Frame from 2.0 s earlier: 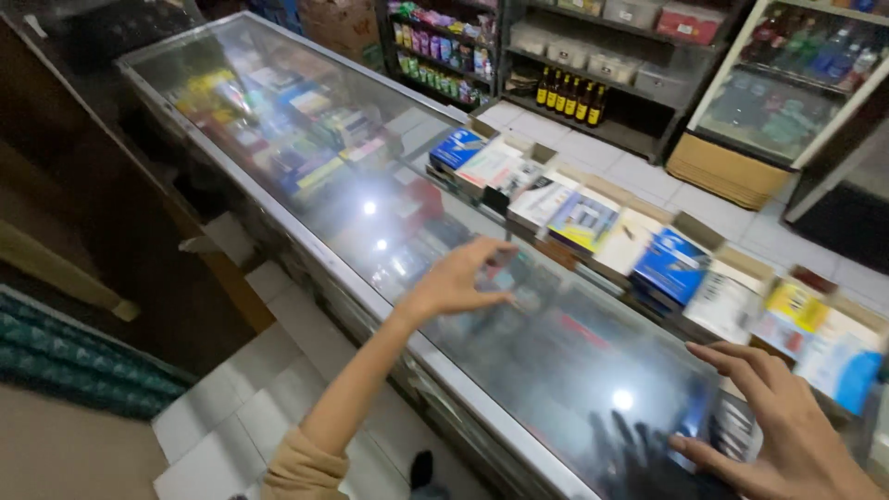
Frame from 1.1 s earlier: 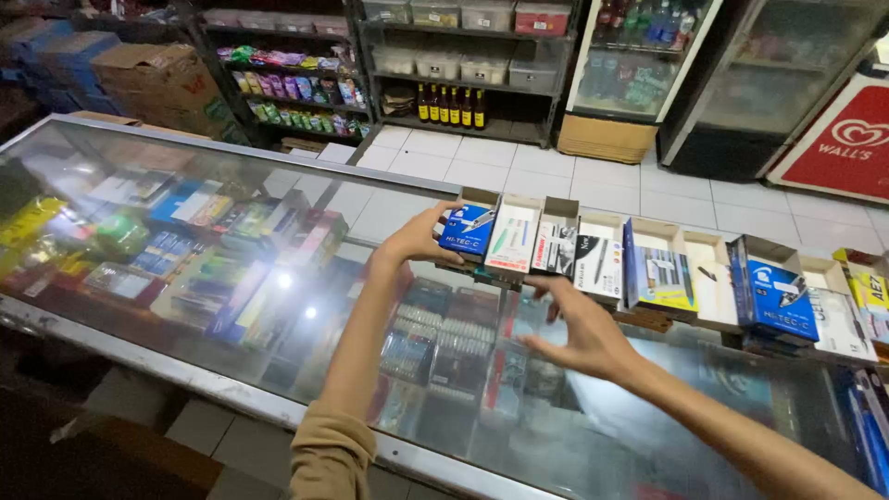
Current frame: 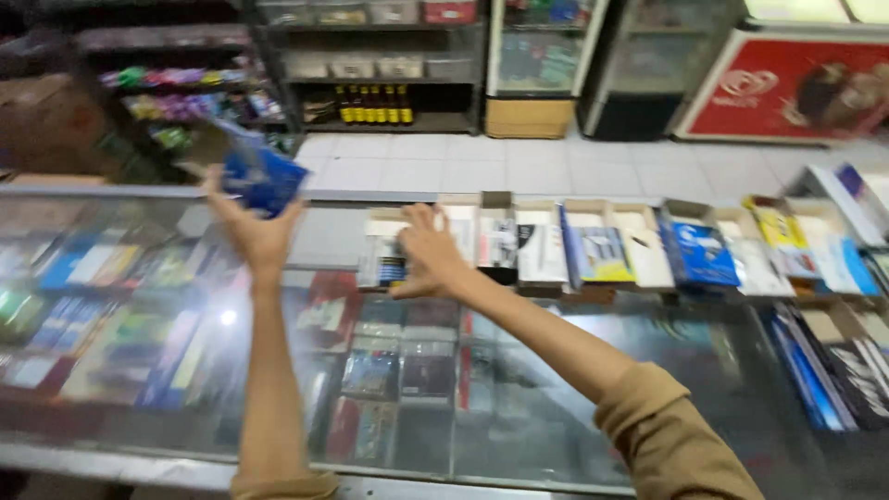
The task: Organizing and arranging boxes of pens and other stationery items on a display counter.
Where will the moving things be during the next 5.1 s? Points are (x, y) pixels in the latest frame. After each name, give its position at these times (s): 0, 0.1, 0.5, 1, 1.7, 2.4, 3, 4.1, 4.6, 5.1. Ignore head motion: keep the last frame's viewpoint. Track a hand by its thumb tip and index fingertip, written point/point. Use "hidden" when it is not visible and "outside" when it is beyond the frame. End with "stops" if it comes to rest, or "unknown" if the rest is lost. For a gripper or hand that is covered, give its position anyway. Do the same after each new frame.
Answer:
blue Hi-Tec-C pen box: (250, 167) (230, 139) (623, 216) outside outside outside outside hidden hidden hidden
white pen box with black and yellow label: (388, 250) (384, 246) (666, 296) outside outside outside outside hidden hidden hidden
left hand: (306, 200)/(218, 167) (290, 182)/(189, 144) (609, 333)/(578, 191) outside outside outside outside outside outside outside
right hand: (394, 296)/(407, 241) (398, 299)/(407, 234) (665, 371)/(698, 286) outside outside outside outside outside outside (745, 289)/(720, 214)

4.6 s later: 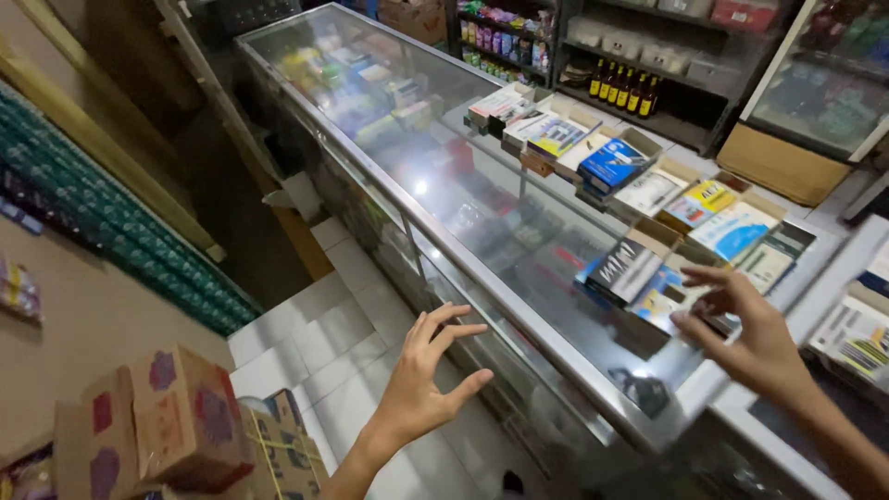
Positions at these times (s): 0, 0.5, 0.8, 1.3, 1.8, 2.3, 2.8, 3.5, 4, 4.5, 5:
blue Hi-Tec-C pen box with price sticker: (615, 160) (615, 160) (622, 169) (568, 159) (523, 172) (557, 219) outside outside hidden outside outside
white Snowman pen box with red lettering: (499, 104) (499, 104) (499, 104) (499, 104) (489, 101) (499, 113) (797, 479) outside outside outside outside
left hand: (494, 376)/(484, 336) (419, 245)/(421, 224) (432, 182)/(435, 157) (461, 129)/(477, 89) (467, 121)/(493, 89) (457, 158)/(500, 93) (650, 465)/(823, 437) outside outside outside outside
right hand: (676, 324)/(685, 273) (605, 198)/(648, 156) (613, 205)/(653, 165) (553, 210)/(601, 155) (501, 215)/(555, 173) (517, 269)/(590, 233) outside outside unknown

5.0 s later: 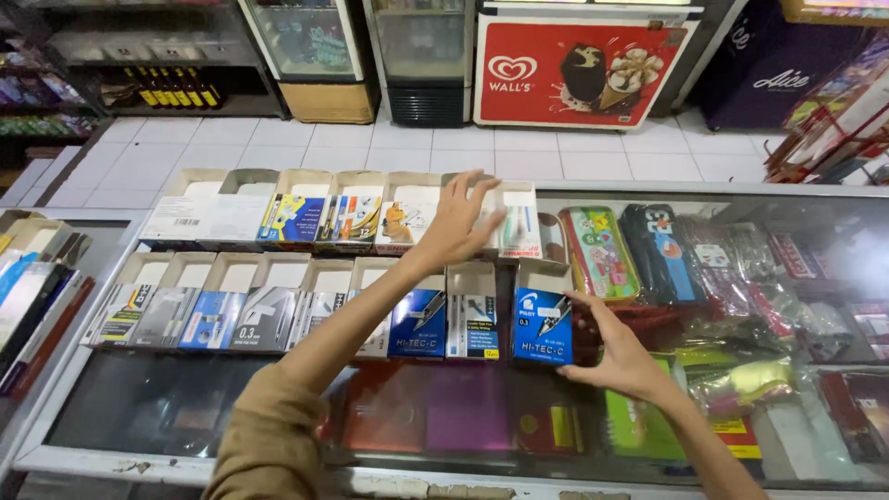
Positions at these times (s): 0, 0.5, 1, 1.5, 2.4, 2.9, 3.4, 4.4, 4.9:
black 'mini' pen box: outside outside outside outside outside outside outside (562, 328) (586, 216)
blue and yellow pen box with window: outside outside outside outside outside outside outside outside (662, 438)
left hand: (511, 222)/(498, 184) (454, 350)/(455, 318) (407, 408)/(402, 376) outside outside outside outside (527, 425)/(539, 281) (581, 264)/(571, 189)
right hand: (562, 377)/(565, 294) (550, 368)/(547, 288) (580, 354)/(593, 298) (346, 438)/(337, 417) outside outside outside outside outside/(705, 445)

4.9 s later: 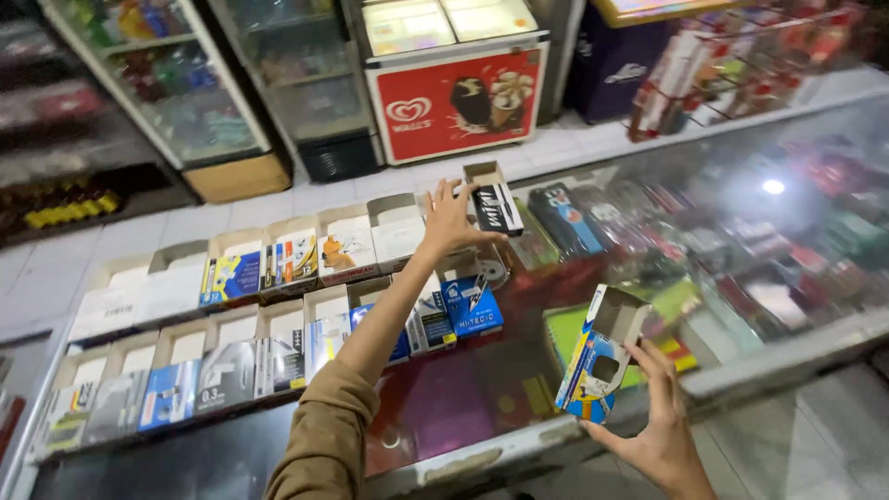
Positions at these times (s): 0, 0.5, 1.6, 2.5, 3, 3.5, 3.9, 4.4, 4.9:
black 'mini' pen box: (493, 201) (478, 218) stops
blue and yellow pen box with window: (603, 356) (580, 292) (508, 282) hidden hidden hidden hidden hidden (517, 293)
left hand: (502, 242)/(476, 184) (488, 257)/(461, 205) (460, 314)/(467, 299) outside outside outside outside outside outside
right hand: (589, 424)/(631, 345) (599, 351)/(592, 270) (530, 328)/(512, 263) (450, 459)/(420, 426) outside outside outside outside outside

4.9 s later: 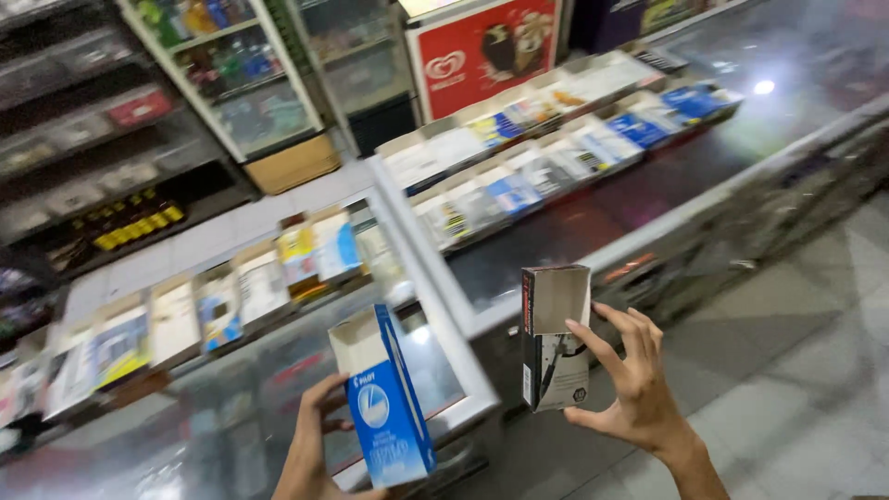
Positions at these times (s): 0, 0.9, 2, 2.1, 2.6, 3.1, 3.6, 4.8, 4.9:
blue Pilot pen box with round logo: (383, 399) (847, 21) (670, 57) (670, 55) (669, 54) (669, 43) stops
white and black box with pen picture: (557, 339) outside (716, 30) (704, 36) (693, 40) (693, 31) stops
left hand: (377, 443)/(349, 375) (885, 73)/(819, 14) (690, 78)/(651, 50) (691, 79)/(651, 50) (689, 78)/(650, 46) (760, 16)/outside (787, 218)/(749, 209) (349, 452)/(330, 425) (305, 414)/(283, 386)
right hand: (568, 407)/(573, 326) outside (732, 61)/(716, 20) (721, 62)/(701, 27) (709, 62)/(688, 31) (756, 21)/outside (676, 223)/(645, 219) (402, 352)/(361, 310) (376, 334)/(339, 291)

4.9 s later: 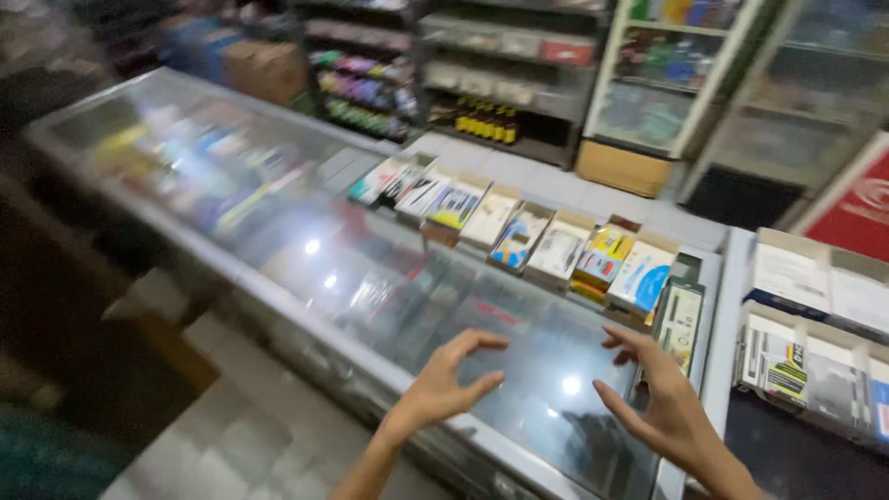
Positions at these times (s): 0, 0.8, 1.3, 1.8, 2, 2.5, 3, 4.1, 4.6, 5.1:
blue and yellow pen box with window: (518, 237) (516, 229) (704, 424) outside hidden hidden outside outside hidden hidden
white gel ink pen box: (560, 249) (555, 241) (812, 425) outside hidden hidden outside outside outside hidden
left hand: (498, 376)/(505, 341) (499, 262)/(521, 209) (621, 472)/(741, 399) outside unknown
right hand: (597, 386)/(608, 324) (546, 282)/(572, 228) (752, 497)/(853, 427) outside unknown

